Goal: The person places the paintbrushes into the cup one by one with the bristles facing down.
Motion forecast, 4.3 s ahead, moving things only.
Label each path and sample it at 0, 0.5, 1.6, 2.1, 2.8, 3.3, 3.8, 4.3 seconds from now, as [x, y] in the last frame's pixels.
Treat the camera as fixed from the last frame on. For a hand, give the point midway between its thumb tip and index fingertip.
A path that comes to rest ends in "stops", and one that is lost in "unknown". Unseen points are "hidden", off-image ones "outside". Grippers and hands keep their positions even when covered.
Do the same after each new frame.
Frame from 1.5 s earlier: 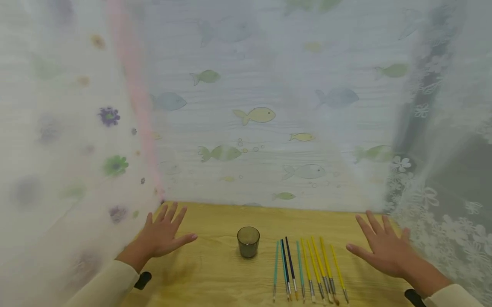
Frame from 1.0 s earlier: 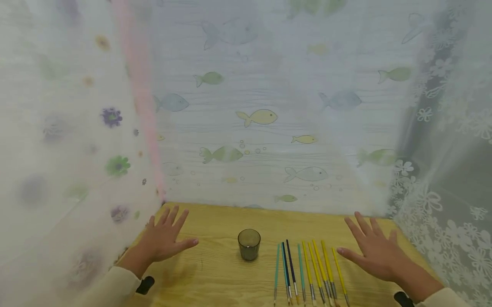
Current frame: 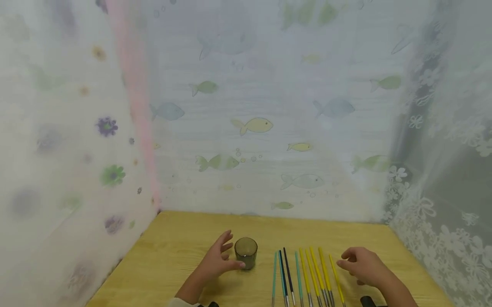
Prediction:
thin yellow paintbrush: [337, 281] [337, 281] [337, 281] [338, 282] [342, 277] [333, 257] [316, 229] [296, 221]
left hand: [234, 244] [241, 250] [243, 252] stops
right hand: [335, 260] [334, 274] [332, 284] [335, 285] [337, 274] [327, 249] [313, 229] [292, 220]

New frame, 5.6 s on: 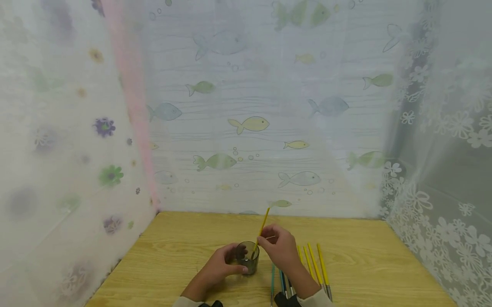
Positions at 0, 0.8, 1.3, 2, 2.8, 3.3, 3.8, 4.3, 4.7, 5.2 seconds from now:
right hand: [256, 235] [255, 241] [255, 242] [257, 241] [271, 235] [292, 234] [314, 239] [325, 249] [325, 257] [321, 260]

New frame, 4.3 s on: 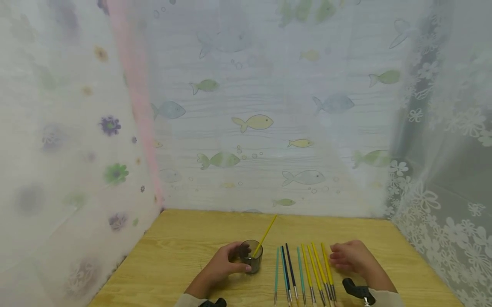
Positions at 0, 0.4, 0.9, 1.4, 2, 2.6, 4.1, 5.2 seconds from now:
thick yellow paintbrush: [330, 275] [330, 275] [330, 275] [329, 274] [331, 274] [328, 265] [295, 236] [277, 231]
right hand: [329, 249] [329, 257] [325, 260] [323, 264] [329, 264] [325, 250] [298, 222] [278, 223]

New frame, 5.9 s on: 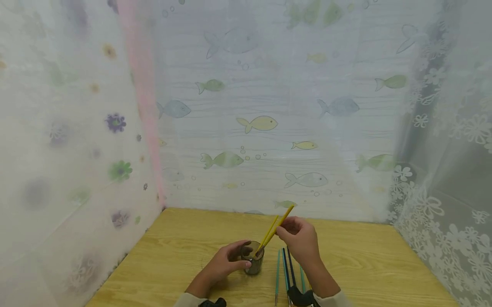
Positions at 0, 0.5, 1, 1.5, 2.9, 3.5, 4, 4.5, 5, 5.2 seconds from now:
thick yellow paintbrush: [273, 232] [267, 238] stops
right hand: [276, 226] [268, 234] [267, 236] [269, 235] [293, 233] [312, 235] [323, 245] [328, 255] [318, 260] [316, 264]

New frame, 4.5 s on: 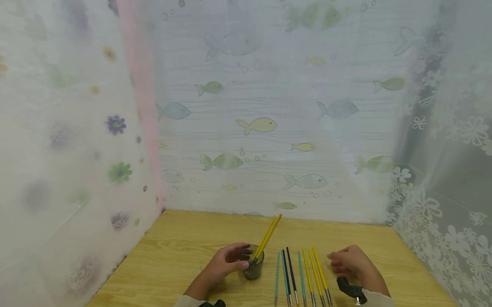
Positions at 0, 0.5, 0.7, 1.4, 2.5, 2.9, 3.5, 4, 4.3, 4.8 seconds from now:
yellow paintbrush with dark bristles: [322, 278] [322, 278] [322, 278] [322, 277] [325, 268] [324, 260] [322, 252] [318, 244] [316, 240] [312, 229]
right hand: [327, 257] [318, 262] [315, 265] [315, 266] [318, 250] [319, 244] [318, 237] [315, 232] [313, 228] [312, 218]

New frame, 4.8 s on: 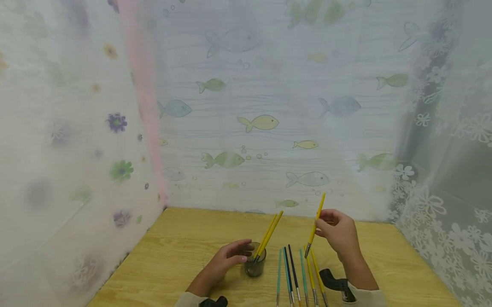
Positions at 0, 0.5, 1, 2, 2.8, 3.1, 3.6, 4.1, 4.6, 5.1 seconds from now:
yellow paintbrush with dark bristles: [314, 227] [305, 222] [294, 222] [274, 237] [269, 242] stops
right hand: [314, 216] [307, 215] [295, 217] [275, 230] [269, 235] [270, 235] [272, 234] [284, 234] [302, 237] [311, 247]

